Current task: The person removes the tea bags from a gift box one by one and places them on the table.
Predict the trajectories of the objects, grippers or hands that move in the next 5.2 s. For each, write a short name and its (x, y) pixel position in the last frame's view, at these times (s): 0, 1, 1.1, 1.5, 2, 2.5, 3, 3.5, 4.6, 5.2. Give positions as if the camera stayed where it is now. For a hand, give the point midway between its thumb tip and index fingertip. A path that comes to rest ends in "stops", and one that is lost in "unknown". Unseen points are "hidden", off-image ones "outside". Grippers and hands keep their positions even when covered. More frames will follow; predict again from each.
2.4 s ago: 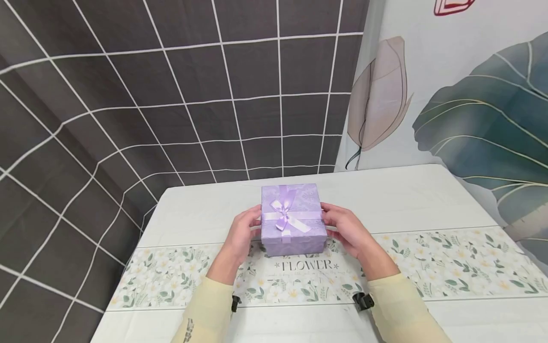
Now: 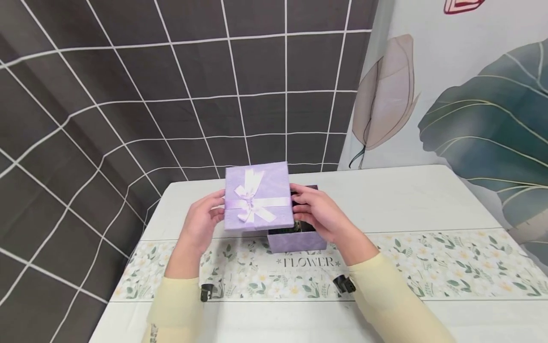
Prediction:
purple gift box lid with ribbon bow: (258, 196) (208, 223) (209, 227) (210, 234) stops
green and black tea bag: (295, 228) (295, 228) (295, 228) (295, 228) (295, 228) (295, 228) (295, 228) (295, 228) (279, 223) (277, 220)
left hand: (226, 197) (184, 223) (184, 225) (187, 232) (190, 237) (203, 213) (250, 204) (277, 216) unknown
right hand: (294, 192) (232, 224) (232, 228) (231, 234) (233, 236) (241, 231) (286, 201) (292, 205) stops

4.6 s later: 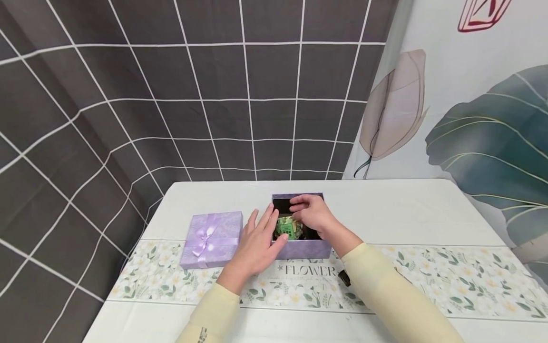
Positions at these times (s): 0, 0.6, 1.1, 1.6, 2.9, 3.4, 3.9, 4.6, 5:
green and black tea bag: (289, 229) (288, 226) (319, 199) (348, 209) (346, 215) stops
white and black tea bag: hidden hidden (292, 229) (292, 229) (292, 229) (289, 228) (289, 228) (290, 222) (318, 196)
right hand: (295, 211) (297, 210) (336, 180) (365, 191) (305, 193) (298, 214) (296, 212) (297, 213) (328, 181)

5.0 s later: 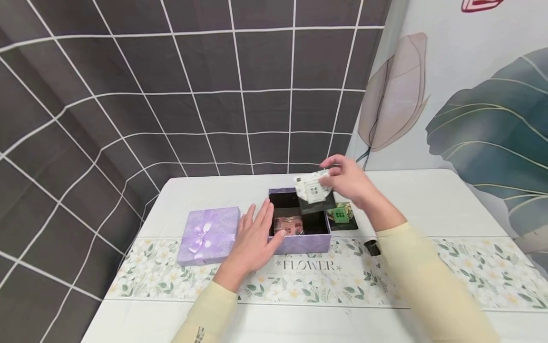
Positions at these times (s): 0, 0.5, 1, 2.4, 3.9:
white and black tea bag: (314, 191) (380, 200) (384, 216) (380, 221) (380, 221)
right hand: (325, 175) (390, 183) (395, 200) (293, 210) (293, 207)

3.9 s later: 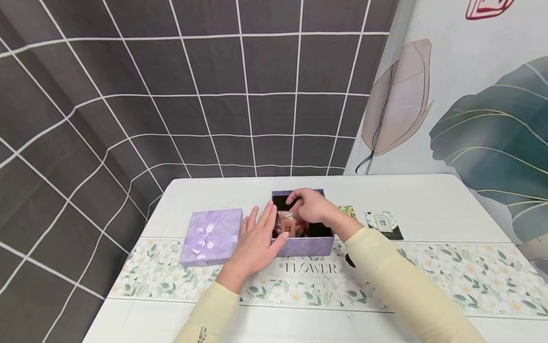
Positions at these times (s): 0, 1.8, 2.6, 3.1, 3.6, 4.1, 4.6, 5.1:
reddish-brown and black tea bag: (290, 226) (427, 224) stops
red and black tea bag: hidden (294, 228) (294, 228) (294, 228) (287, 228) (286, 228) (291, 221) (334, 198)
right hand: (296, 210) (433, 205) (379, 175) (305, 199) (294, 218) (293, 218) (298, 207) (346, 178)

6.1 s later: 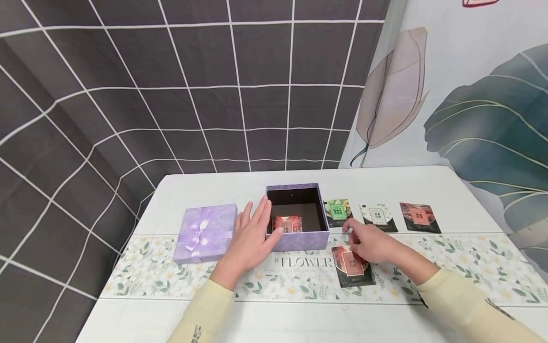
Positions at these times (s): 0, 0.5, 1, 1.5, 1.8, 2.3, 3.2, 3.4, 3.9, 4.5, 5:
red and black tea bag: (287, 225) (287, 225) (284, 225) (283, 224) (283, 224) (286, 218) (373, 209) (390, 224) (413, 261) stops
right hand: (351, 240) (337, 207) (291, 211) (289, 211) (290, 210) (293, 199) (376, 186) (390, 201) (410, 236) (387, 224) (297, 212)

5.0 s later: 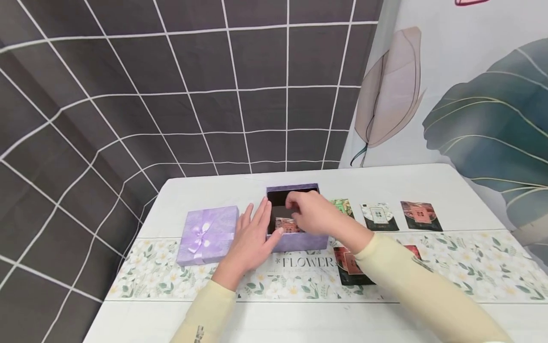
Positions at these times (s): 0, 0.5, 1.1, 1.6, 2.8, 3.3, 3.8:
pinkish-brown and black tea bag: (286, 226) (286, 226) (280, 224) (283, 220) (439, 240) (460, 262) hidden
right hand: (296, 212) (289, 223) (290, 217) (289, 205) (436, 217) (455, 238) unknown

